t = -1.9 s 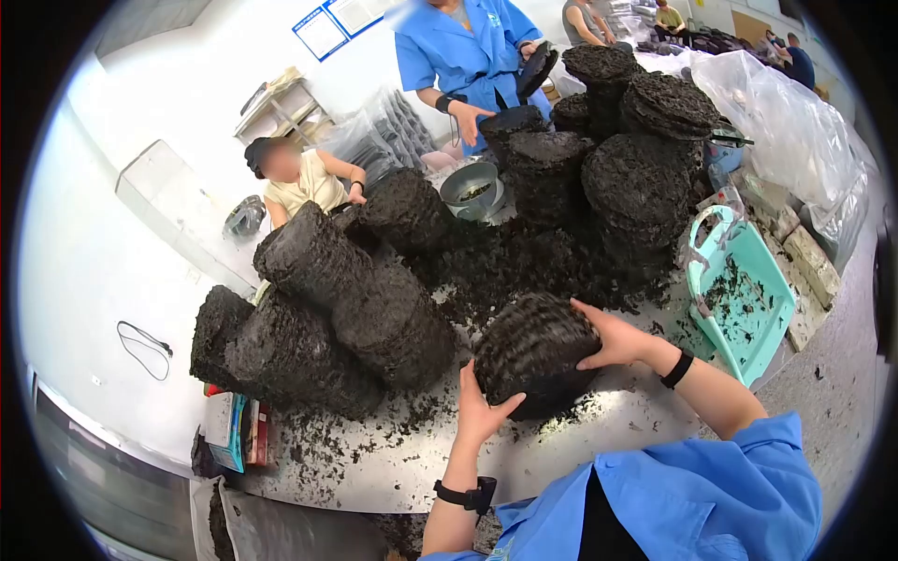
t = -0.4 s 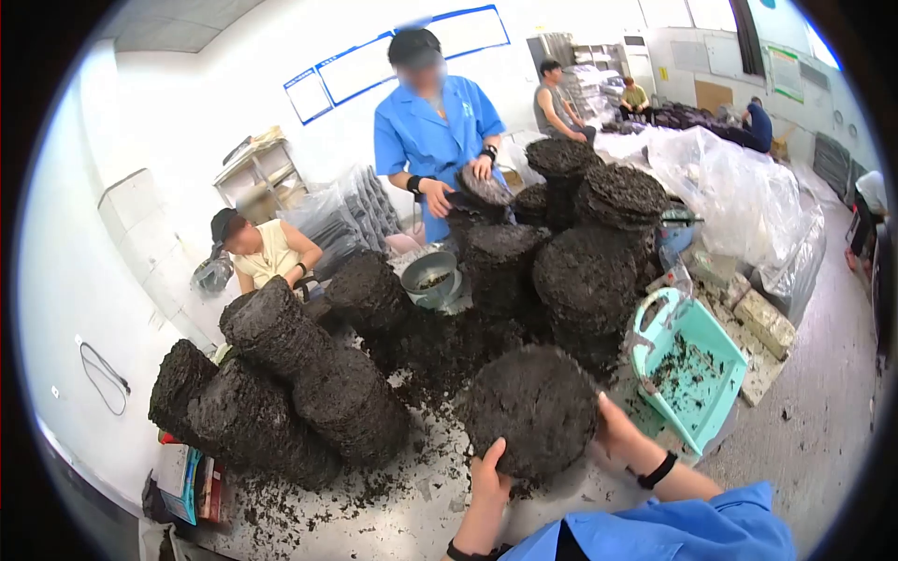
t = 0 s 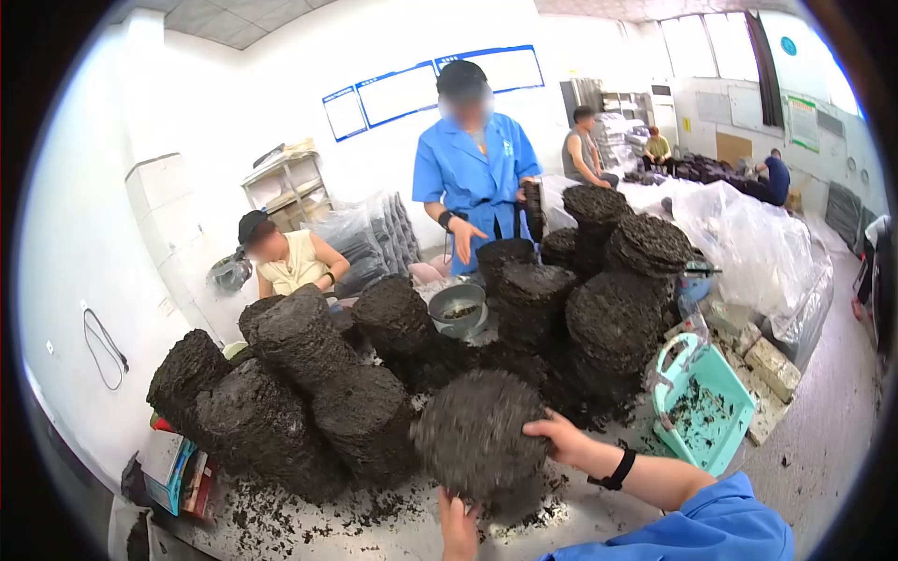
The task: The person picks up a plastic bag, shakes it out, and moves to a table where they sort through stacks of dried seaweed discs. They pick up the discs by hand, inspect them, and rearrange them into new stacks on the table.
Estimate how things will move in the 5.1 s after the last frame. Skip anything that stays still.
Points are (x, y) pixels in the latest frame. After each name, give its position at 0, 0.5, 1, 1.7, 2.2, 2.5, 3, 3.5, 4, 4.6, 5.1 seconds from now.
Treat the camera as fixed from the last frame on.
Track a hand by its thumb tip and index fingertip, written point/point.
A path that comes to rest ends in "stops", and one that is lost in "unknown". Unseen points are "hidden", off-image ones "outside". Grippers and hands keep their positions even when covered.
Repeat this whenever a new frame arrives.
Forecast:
short stack of dried seaweed discs: (481, 439) (515, 342) (537, 268) stops
tall stack of dried seaweed discs: (366, 425) (366, 425) (366, 425) (365, 431) (407, 496) (480, 487) (500, 489) (501, 484) (526, 454) (546, 438) (537, 443)
dried seaweed disc: hidden hidden hidden hidden hidden hidden hidden hidden (523, 451) (534, 439) (416, 462)

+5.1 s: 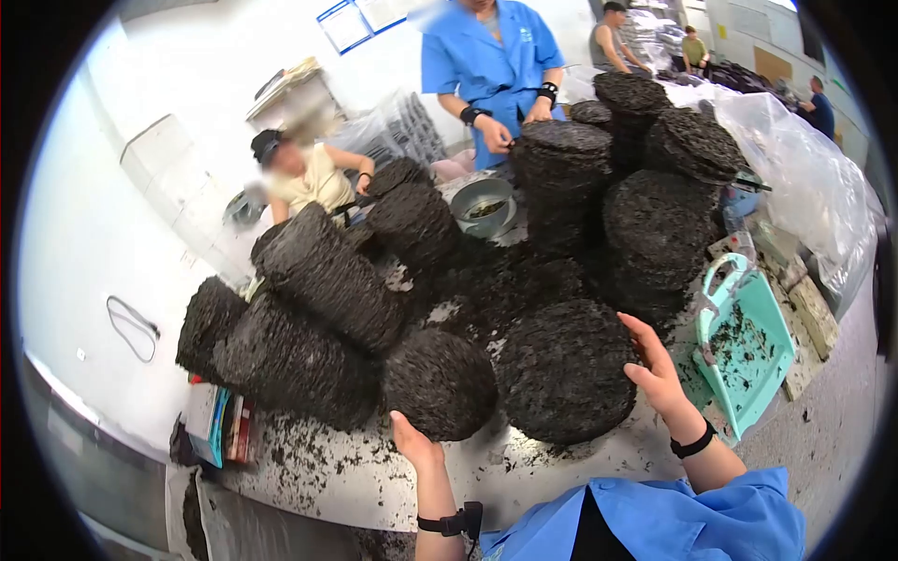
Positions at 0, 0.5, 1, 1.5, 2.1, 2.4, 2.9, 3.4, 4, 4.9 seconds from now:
dried seaweed disc: (439, 384) (453, 411) stops
left hand: (391, 411)/(400, 396) (520, 432)/(486, 397) (541, 445)/(495, 408) (538, 449)/(501, 413) (537, 448)/(503, 413) (527, 448)/(496, 414) (524, 445)/(510, 417) (490, 452)/(465, 427) (534, 421)/(529, 399) (578, 430)/(560, 386)
right hand: (628, 369)/(625, 316) (628, 367)/(627, 321) (515, 432)/(510, 425) (521, 422)/(520, 418) (525, 431)/(524, 426) (524, 427)/(526, 423) (530, 430)/(527, 424) (538, 423)/(542, 418) (746, 352)/(746, 340) (631, 371)/(624, 332)

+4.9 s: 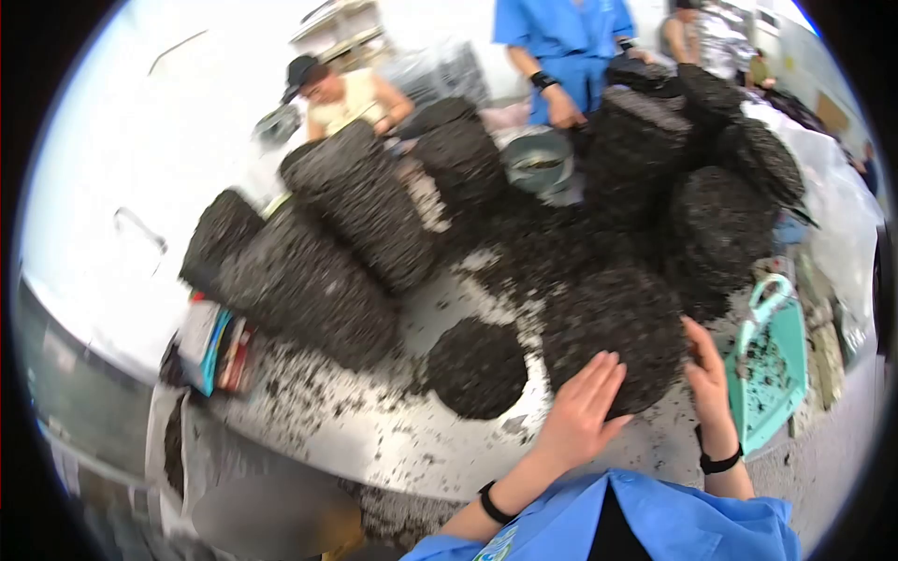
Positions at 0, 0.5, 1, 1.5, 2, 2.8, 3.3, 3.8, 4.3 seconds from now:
dried seaweed disc: (613, 341) (503, 295) (491, 358) hidden hidden hidden hidden hidden hidden
dried seaweed disc: hidden (625, 343) (625, 342) (481, 357) (490, 350) (767, 329) (775, 314) (775, 308) (789, 317)
left hand: (626, 416)/(621, 365) (470, 360)/(461, 340) (622, 427)/(620, 373) (507, 398)/(492, 358) (474, 382)/(475, 358) (744, 403)/(752, 362) (765, 351)/(761, 334) (761, 342)/(752, 325) (780, 351)/(771, 335)
right hand: (688, 365)/(686, 322) (687, 370)/(689, 332) (679, 374)/(687, 334) (694, 377)/(702, 332) (712, 379)/(714, 355) (788, 376)/(788, 356) (778, 375)/(791, 355) (780, 366)/(790, 346) (780, 364)/(789, 345)

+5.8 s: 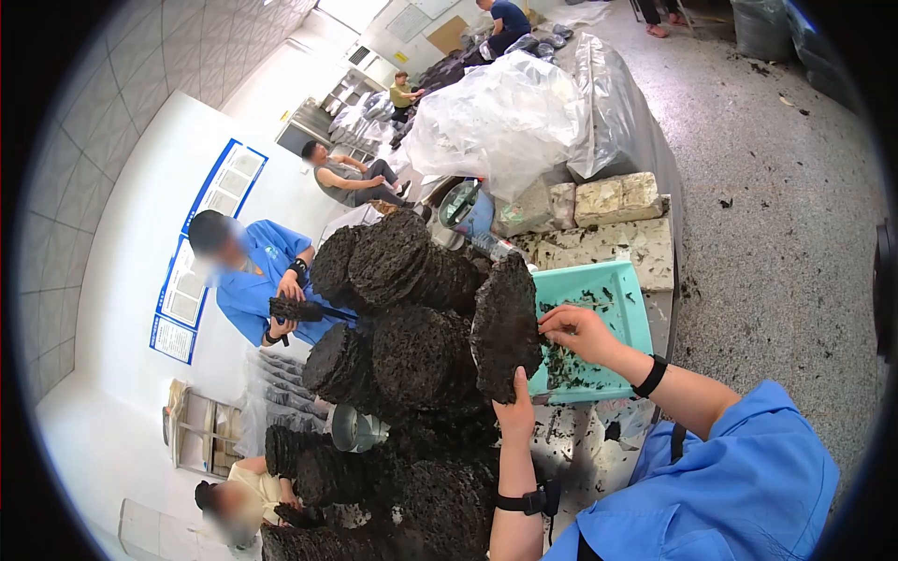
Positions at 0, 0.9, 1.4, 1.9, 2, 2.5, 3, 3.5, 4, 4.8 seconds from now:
dried seaweed disc: (507, 328) (491, 321) outside outside outside hidden hidden hidden hidden hidden
dried seaweed disc: (457, 502) (457, 502) (457, 502) (457, 502) (451, 504) (396, 559) outside hidden hidden hidden
dried seaweed disc: hidden hidden hidden hidden hidden (436, 520) (434, 524) outside outside hidden
dried seaweed disc: hidden hidden hidden hidden hidden hidden hidden (444, 518) (443, 518) outside
left hand: (517, 369)/(497, 362) (486, 408)/(478, 385) outside outside (477, 552)/(437, 538) outside (481, 552)/(441, 536) outside (478, 556)/(449, 539) (486, 546)/(456, 530)
right hand: (549, 337)/(544, 332) (559, 330)/(558, 322) (470, 476)/(444, 466) (460, 466)/(438, 454) (462, 477)/(440, 461) (455, 499)/(439, 470) (462, 487)/(435, 470) (457, 502)/(438, 470) (461, 494)/(437, 467) (459, 490)/(439, 463)

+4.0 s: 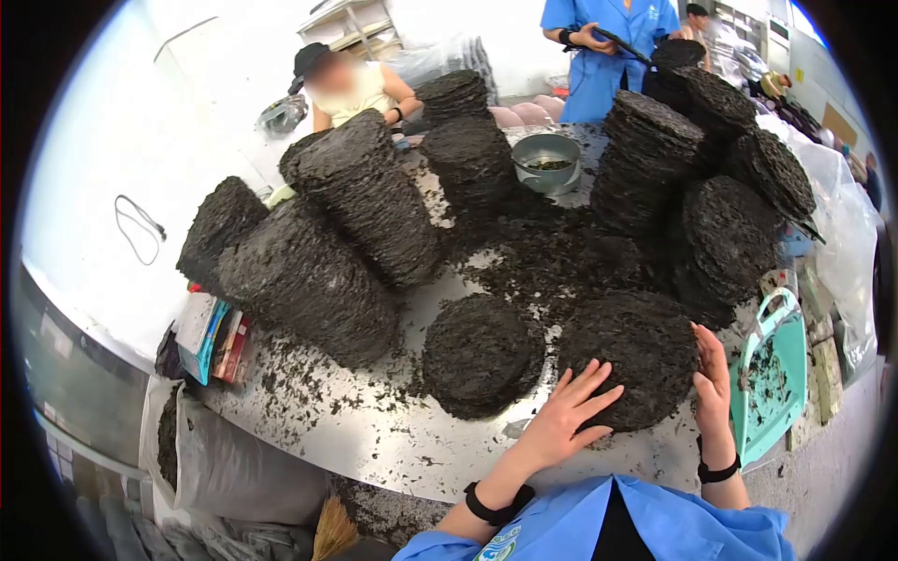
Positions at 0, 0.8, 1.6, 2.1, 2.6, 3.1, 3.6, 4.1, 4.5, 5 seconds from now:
dried seaweed disc: (629, 359) (485, 347) hidden hidden hidden hidden hidden hidden hidden hidden
dried seaweed disc: hidden (634, 358) (493, 344) hidden hidden hidden hidden hidden hidden hidden
dried seaweed disc: hidden hidden (633, 361) (500, 313) (489, 346) hidden hidden hidden hidden hidden
dried seaweed disc: hidden hidden hidden (635, 363) (637, 362) (501, 334) (499, 335) hidden hidden hidden
dried seaweed disc: hidden hidden hidden hidden hidden (636, 362) (646, 340) (498, 341) hidden hidden
dried seaweed disc: hidden hidden hidden hidden hidden hidden hidden (640, 365) (545, 305) (484, 331)
left hand: (609, 431)/(621, 386) (626, 430)/(633, 386) (544, 392)/(506, 351) (454, 359)/(462, 350) (628, 422)/(635, 378) (466, 364)/(419, 340) (614, 391)/(621, 362) (635, 432)/(628, 367) (497, 356)/(494, 341) (650, 430)/(649, 376)
right hand: (697, 375)/(701, 326) (700, 370)/(707, 326) (700, 386)/(701, 332) (692, 374)/(701, 335) (698, 382)/(703, 341) (697, 372)/(703, 343) (709, 375)/(717, 340) (695, 368)/(696, 343) stops

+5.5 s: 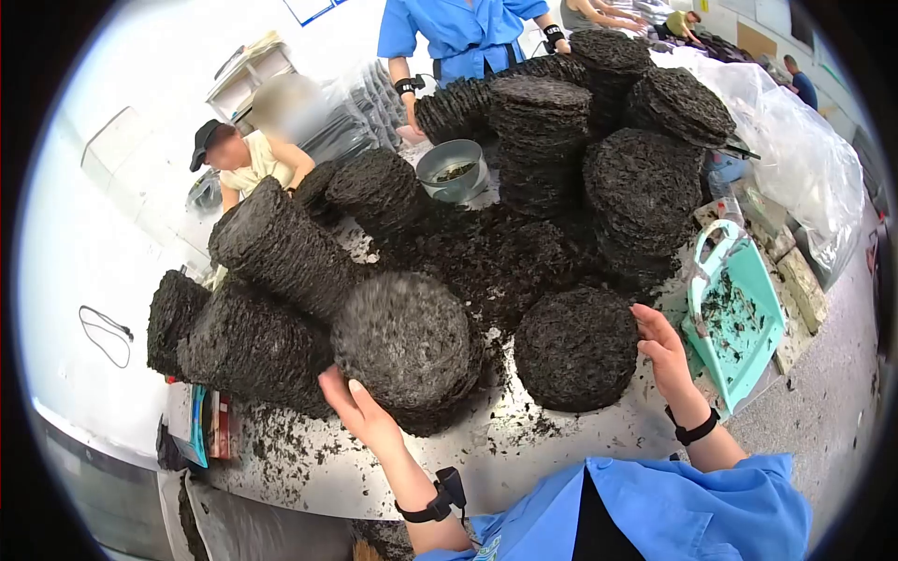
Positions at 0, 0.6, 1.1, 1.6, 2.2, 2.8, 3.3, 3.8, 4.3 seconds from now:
tall stack of dried seaweed discs: (577, 351) (577, 351) (577, 351) (577, 351) (577, 351) (580, 355) (560, 347) (570, 337) (582, 329)
dried seaweed disc: (403, 341) (399, 362) (399, 362) hidden hidden hidden hidden hidden hidden
dried seaweed disc: (577, 348) (541, 310) (361, 346) (380, 362) (390, 352) (411, 356) (411, 356) hidden hidden
dried seaweed disc: hidden hidden hidden hidden (577, 356) (577, 356) (557, 342) (405, 353) (405, 353)
dried seaweed disc: hidden hidden hidden hidden hidden hidden hidden (569, 334) (538, 313)
left hand: (351, 383)/(329, 368) (515, 382)/(502, 350) (346, 394)/(353, 371) (364, 405)/(373, 383) (352, 401)/(365, 382) (608, 401)/(584, 352) (564, 391)/(554, 355) (415, 390)/(358, 374) (529, 382)/(510, 334)
right hand: (643, 347)/(637, 307) (653, 338)/(646, 316) (533, 364)/(527, 356) (442, 339)/(442, 337) (511, 323)/(510, 322) (643, 358)/(643, 342) (617, 351)/(586, 340) (640, 351)/(603, 334) (638, 352)/(603, 329)

